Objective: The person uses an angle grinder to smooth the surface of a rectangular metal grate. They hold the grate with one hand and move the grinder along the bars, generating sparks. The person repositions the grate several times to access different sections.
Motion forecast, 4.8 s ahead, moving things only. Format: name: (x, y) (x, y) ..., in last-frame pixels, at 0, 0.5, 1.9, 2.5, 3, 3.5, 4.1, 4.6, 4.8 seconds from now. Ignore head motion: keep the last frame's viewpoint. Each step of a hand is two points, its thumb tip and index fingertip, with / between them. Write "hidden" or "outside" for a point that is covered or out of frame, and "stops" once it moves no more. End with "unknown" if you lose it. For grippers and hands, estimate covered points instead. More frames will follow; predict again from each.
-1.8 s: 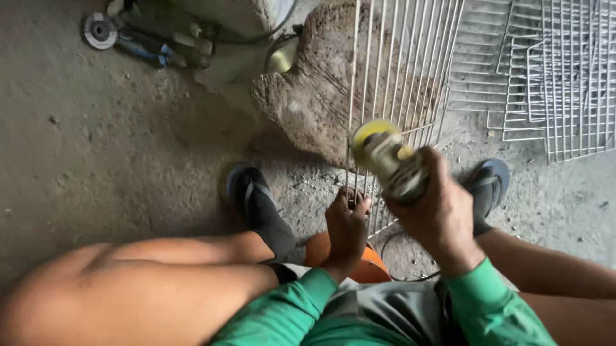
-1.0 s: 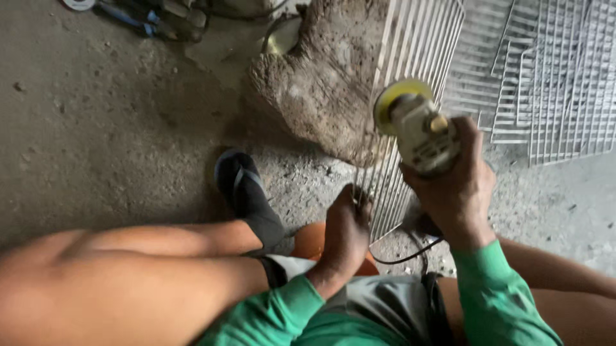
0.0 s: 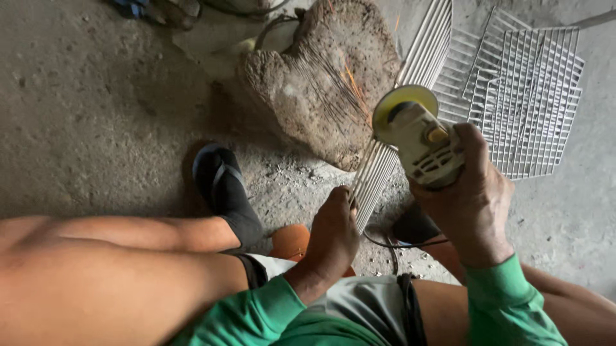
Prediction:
rectangular metal wire grate: (387, 152) (385, 153) (380, 143) (395, 123) (379, 142) (356, 134) (347, 136) (336, 118) (340, 114)
angle grinder with yellow disc: (422, 139) (428, 135) (407, 127) (412, 170) (437, 151) (433, 152) (417, 156) (441, 150) (434, 133)
left hand: (352, 208)/(352, 199) (352, 207)/(352, 194) (357, 205)/(353, 198) (353, 205)/(352, 202) (341, 205)/(340, 203) (333, 195)/(331, 204) (323, 190)/(319, 198) (286, 151)/(261, 162) (289, 148)/(260, 158)
right hand: (412, 166)/(456, 127) (430, 156)/(463, 121) (404, 155)/(440, 116) (397, 202)/(431, 157) (410, 171)/(450, 145) (412, 173)/(453, 149) (401, 182)/(439, 159) (421, 173)/(464, 148) (416, 161)/(458, 132)

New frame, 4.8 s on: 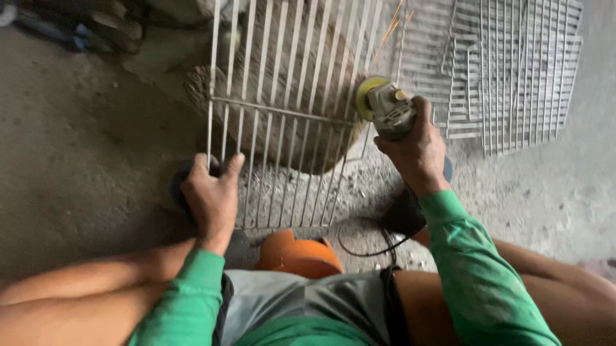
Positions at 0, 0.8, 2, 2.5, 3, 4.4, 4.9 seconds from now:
rectangular metal wire grate: (287, 111) (290, 112) (251, 99) (254, 89) (250, 96) (267, 81) (265, 78)
angle grinder with yellow disc: (389, 110) (382, 106) (367, 111) (371, 102) (371, 129) (365, 108) (351, 128)
left hand: (242, 156)/(217, 172) (244, 157)/(218, 173) (224, 86)/(191, 54) (225, 80)/(191, 48) (225, 81)/(191, 45) (236, 77)/(154, 28) (233, 73)/(148, 33)
right hand: (378, 141)/(411, 104) (377, 135)/(408, 100) (369, 136)/(390, 100) (372, 128)/(388, 98) (360, 160)/(387, 121) (357, 140)/(380, 102) (349, 158)/(369, 120)

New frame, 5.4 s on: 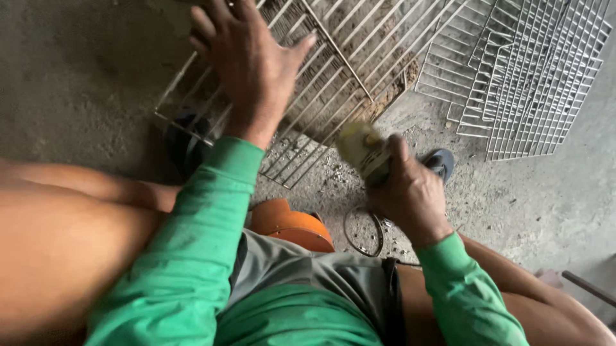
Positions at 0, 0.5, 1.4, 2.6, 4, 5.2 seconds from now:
rectangular metal wire grate: (332, 50) (345, 47) (330, 47) (331, 49) (329, 32) (336, 30)
angle grinder with yellow disc: (366, 154) (356, 165) (368, 161) (370, 153) (391, 149) (392, 101)
left hand: (307, 34)/outside (315, 36)/outside (282, 22)/outside (284, 21)/outside (317, 176)/(312, 121) (305, 162)/(312, 125)
right hand: (372, 178)/(390, 145) (368, 188)/(383, 158) (370, 186)/(392, 150) (378, 173)/(398, 142) (390, 171)/(419, 143) (391, 128)/(415, 99)

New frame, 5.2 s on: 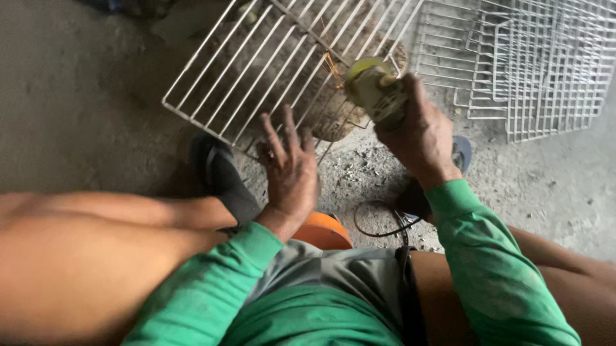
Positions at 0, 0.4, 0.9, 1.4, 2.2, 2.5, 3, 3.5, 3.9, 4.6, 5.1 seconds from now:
rectangular metal wire grate: (313, 37) (323, 49) (326, 57) (331, 51) (305, 51) (317, 54) (316, 52) (311, 53) (310, 51) (303, 52) (304, 57)
angle grinder with yellow disc: (379, 94) (378, 136) (377, 113) (406, 123) (401, 121) (396, 112) (392, 117) (385, 126) (386, 122) (403, 106) (413, 97)
left hand: (304, 166)/(305, 130) (299, 161)/(300, 131) (305, 159)/(302, 129) (309, 167)/(307, 130) (280, 163)/(279, 142) (285, 169)/(287, 145) (283, 162)/(286, 145) (283, 163)/(284, 145) (278, 158)/(282, 144) (265, 161)/(272, 144) (263, 169)/(269, 149)
right hand: (383, 121)/(401, 89) (378, 171)/(401, 127) (384, 143)/(406, 95) (406, 151)/(435, 112) (394, 152)/(431, 115) (398, 134)/(420, 111) (388, 149)/(417, 115) (379, 159)/(410, 118) (382, 154)/(411, 115) (397, 134)/(429, 100) (398, 132)/(436, 96)

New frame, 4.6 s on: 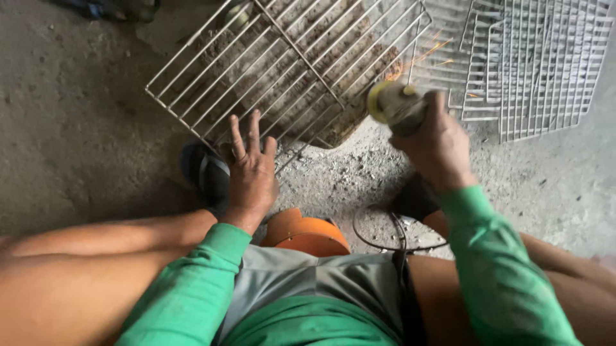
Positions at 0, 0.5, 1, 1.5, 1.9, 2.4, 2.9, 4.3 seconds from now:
angle grinder with yellow disc: (400, 108) (410, 99) (391, 125) (370, 128) (355, 109) (344, 118) (335, 48) outside
left hand: (263, 165)/(270, 147) (261, 173)/(267, 153) (231, 152)/(245, 139) (232, 144)/(247, 139) (232, 147)/(244, 140) (250, 91)/(227, 57) (252, 57)/(233, 25) (248, 53)/(229, 13)
right hand: (395, 136)/(427, 102) (396, 133)/(433, 98) (387, 153)/(418, 120) (366, 160)/(392, 124) (359, 132)/(377, 104) (351, 142)/(366, 109) (344, 76)/(357, 39) (320, 26)/outside

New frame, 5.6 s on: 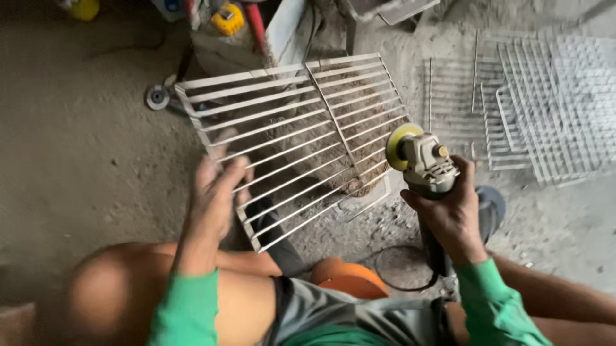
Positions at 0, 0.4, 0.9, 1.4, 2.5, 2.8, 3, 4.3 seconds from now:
rectangular metal wire grate: (329, 125) (349, 121) (370, 138) (353, 146) (364, 132) (359, 131) (356, 136) (343, 136)
angle grinder with yellow disc: (425, 163) (402, 214) (402, 195) (406, 107) (388, 205) (368, 233) (397, 208) (406, 87)
left hand: (241, 163)/(235, 135) (240, 152)/(227, 85) (251, 214)/(248, 154) (249, 234)/(257, 168) (235, 179)/(229, 115) (233, 162)/(222, 104) (229, 161)/(215, 105) (201, 200)/(196, 155)
right hand: (405, 189)/(442, 156) (405, 232)/(430, 207) (388, 230)/(434, 187) (389, 148)/(443, 101) (373, 235)/(410, 194) (371, 256)/(391, 211) (384, 242)/(413, 207) (382, 128)/(433, 85)

